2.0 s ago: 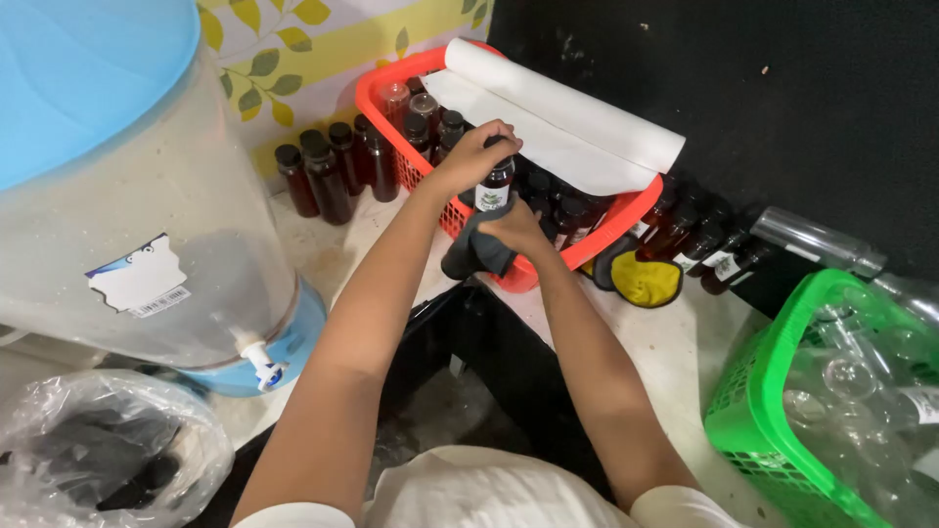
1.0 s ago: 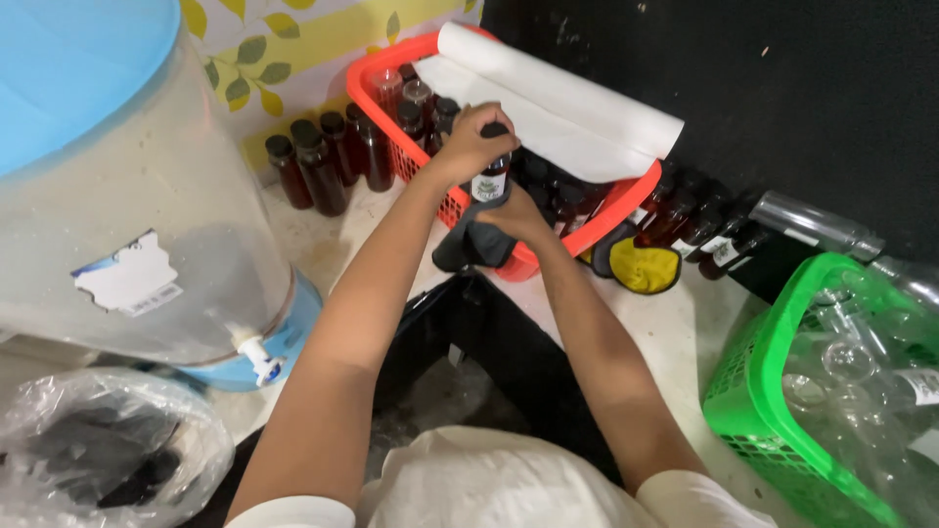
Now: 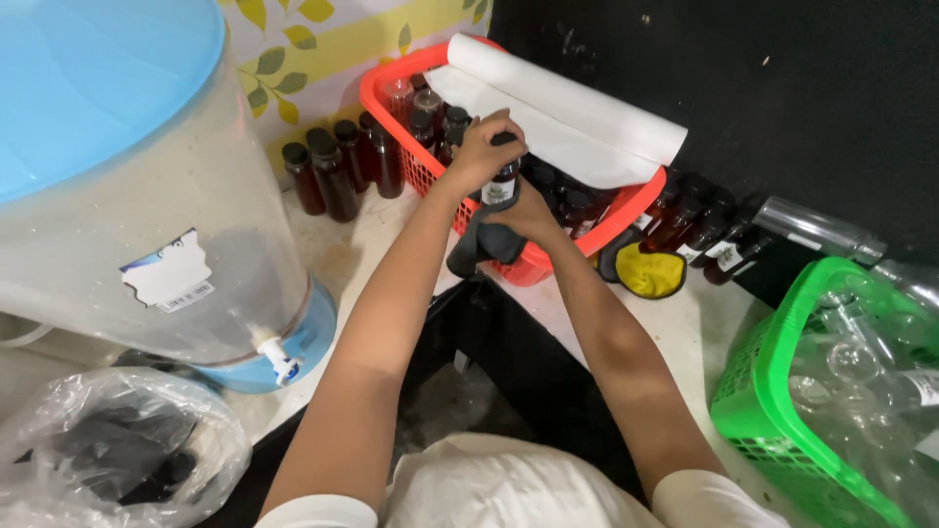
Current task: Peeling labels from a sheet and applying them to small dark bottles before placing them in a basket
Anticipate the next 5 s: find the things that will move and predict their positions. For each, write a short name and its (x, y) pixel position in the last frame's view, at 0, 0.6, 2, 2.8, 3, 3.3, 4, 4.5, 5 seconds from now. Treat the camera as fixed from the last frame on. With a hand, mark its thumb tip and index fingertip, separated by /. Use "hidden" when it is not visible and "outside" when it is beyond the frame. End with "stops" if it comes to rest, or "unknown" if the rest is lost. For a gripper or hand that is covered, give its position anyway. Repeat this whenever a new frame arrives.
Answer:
right hand: (477, 220)/(496, 175) (463, 221)/(485, 189) (458, 207)/(489, 182) (475, 197)/(493, 174) (473, 234)/(489, 204) (475, 215)/(506, 162) (473, 232)/(486, 196) (465, 206)/(487, 173) (473, 223)/(493, 187)

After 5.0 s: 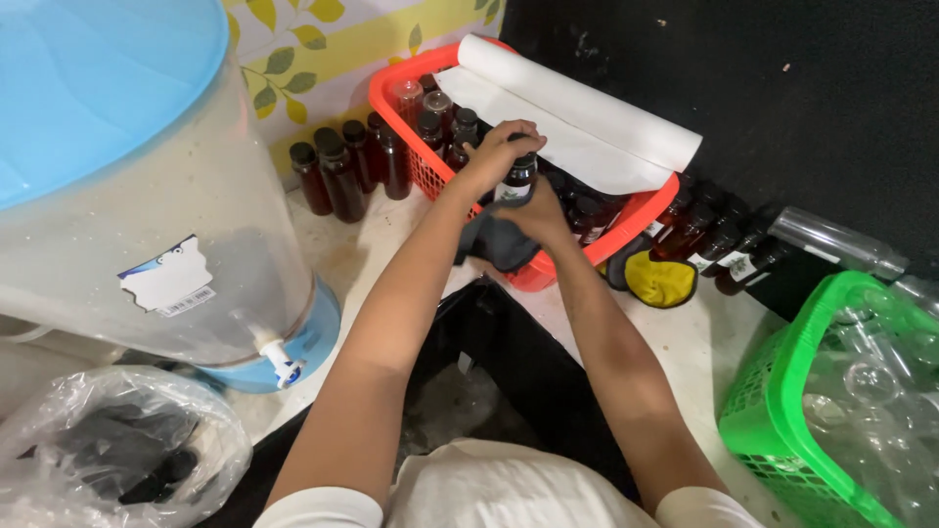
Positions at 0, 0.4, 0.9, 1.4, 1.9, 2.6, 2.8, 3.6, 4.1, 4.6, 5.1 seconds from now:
gray and yellow cloth: (497, 241) (497, 231) (499, 246) (494, 236) (505, 229) (494, 244) (501, 235) (502, 226) (497, 272) (506, 236) (498, 255)
right hand: (485, 213)/(506, 179) (479, 203)/(502, 176) (495, 218)/(510, 178) (488, 218)/(499, 197) (488, 197)/(518, 156) (487, 214)/(520, 181) (483, 200)/(510, 168) (487, 192)/(512, 152) (486, 239)/(525, 200) (489, 200)/(509, 179) (494, 230)/(518, 192)

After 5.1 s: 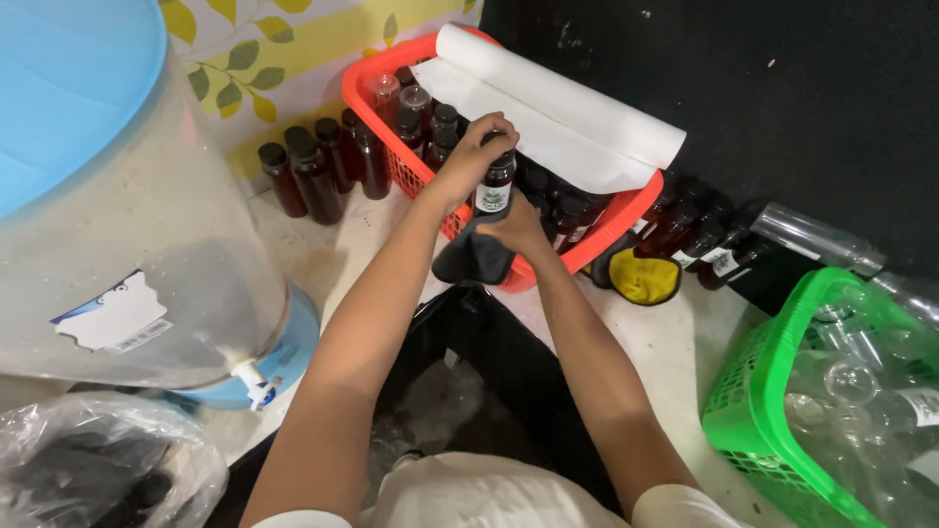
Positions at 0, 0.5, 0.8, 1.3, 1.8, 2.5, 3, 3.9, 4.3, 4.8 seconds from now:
dark bottle with white label: (494, 185) (498, 181) (495, 184) (493, 188) (517, 164) (528, 222) (517, 244) (506, 229) stops
gray and yellow cloth: (475, 254) (477, 236) (475, 260) (500, 267) (684, 272) (637, 273) (629, 282) (569, 250) stops
left hand: (516, 141)/(518, 138) (517, 145)/(518, 143) (527, 144)/(520, 140) (527, 159)/(516, 144) (540, 102)/(530, 107) (557, 218)/(545, 202) (544, 230)/(529, 223) (415, 179)/(399, 163) (391, 172)/(366, 124) (380, 153)/(359, 128)
right hand: (471, 229)/(495, 190) (465, 208)/(486, 182) (470, 239)/(495, 202) (511, 249)/(522, 227) (724, 244)/(706, 232) (685, 230)/(662, 220) (683, 228)/(656, 224) (594, 215)/(603, 205) (583, 216)/(587, 208) (587, 221)/(593, 214)

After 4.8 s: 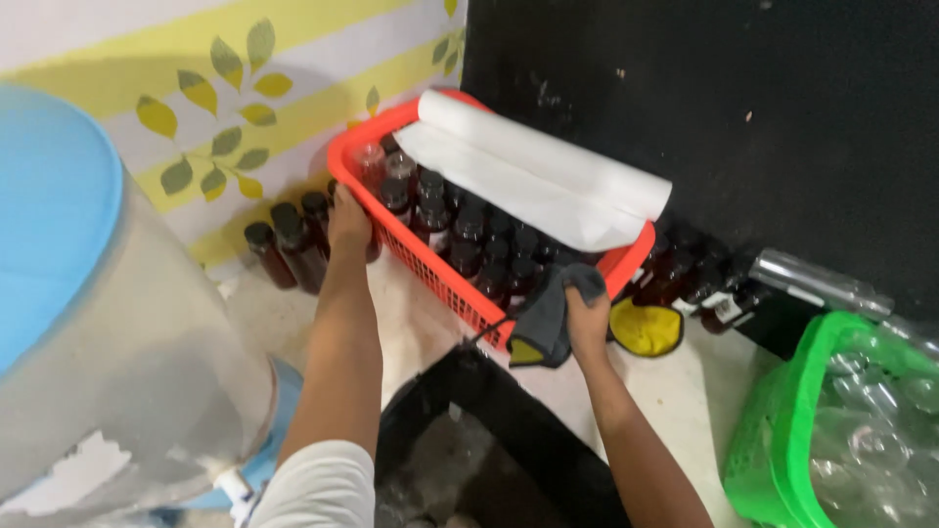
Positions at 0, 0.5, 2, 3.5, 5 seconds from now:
gray and yellow cloth: (552, 314) (548, 319) (482, 297) (475, 305) (475, 324)
dark bottle with black cap: (364, 232) (350, 229) (498, 276) (483, 278) (482, 272)
left hand: (360, 217)/(337, 194) (366, 229)/(336, 203) (519, 229)/(506, 201) (507, 234)/(500, 226) (507, 223)/(504, 227)
right hand: (568, 278)/(574, 269) (563, 278)/(571, 269) (498, 262)/(551, 245) (459, 277)/(469, 237) (459, 297)/(494, 258)

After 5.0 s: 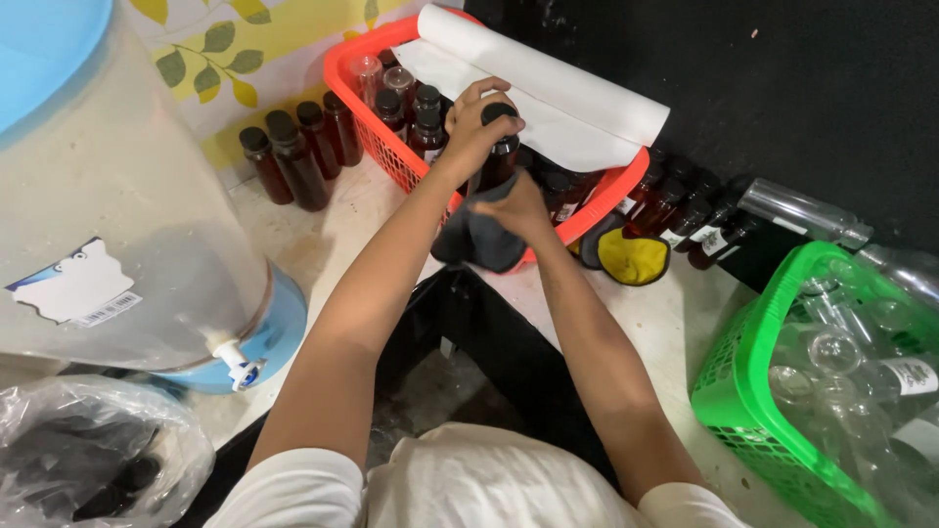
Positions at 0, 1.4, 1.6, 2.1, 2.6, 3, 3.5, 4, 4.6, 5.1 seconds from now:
gray and yellow cloth: (481, 235) (471, 240) (476, 228) (480, 232) (476, 197) (467, 233) (472, 220) (462, 226) (469, 219) (469, 215)
left hand: (520, 124)/(517, 129) (518, 136)/(515, 131) (523, 135)/(514, 119) (525, 133)/(513, 121) (516, 136)/(532, 110) (499, 153)/(540, 120) (500, 144)/(502, 138) (510, 145)/(505, 130) (504, 142)/(499, 127) (509, 135)/(507, 130)
right hand: (468, 204)/(503, 171) (473, 215)/(479, 188) (467, 196)/(500, 149) (469, 207)/(503, 177) (474, 162)/(506, 109) (471, 214)/(476, 177) (455, 195)/(486, 147) (458, 209)/(484, 169) (445, 185)/(471, 149) (465, 186)/(492, 146)

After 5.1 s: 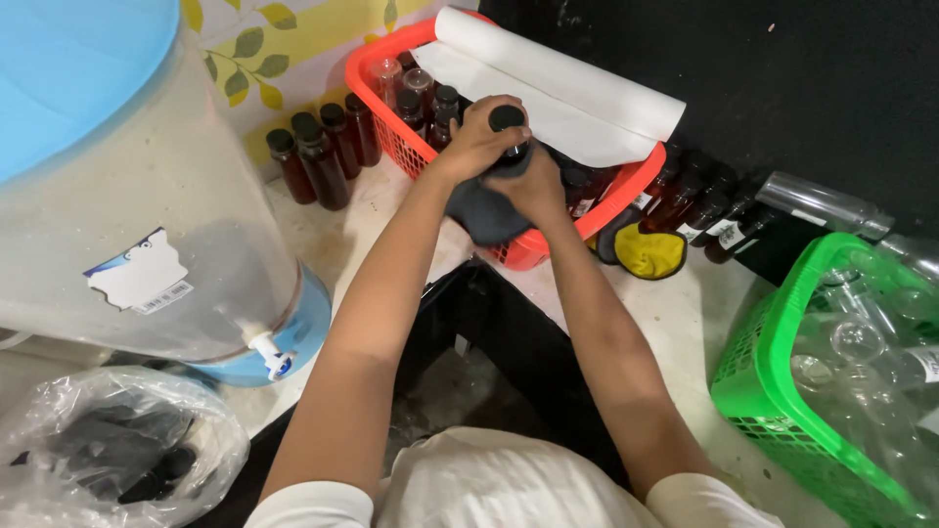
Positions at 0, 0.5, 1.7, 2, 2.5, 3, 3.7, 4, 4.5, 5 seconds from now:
gray and yellow cloth: (489, 210) (488, 228) (489, 214) (484, 220) (491, 220) (483, 234) (483, 197) (479, 215) (483, 228) (480, 206)
right hand: (484, 181)/(510, 141) (489, 209)/(491, 179) (489, 182)/(517, 134) (490, 197)/(490, 165) (484, 185)/(516, 134) (480, 217)/(493, 174) (473, 165)/(494, 124) (483, 188)/(496, 149) (479, 202)/(495, 164) (479, 182)/(491, 147)

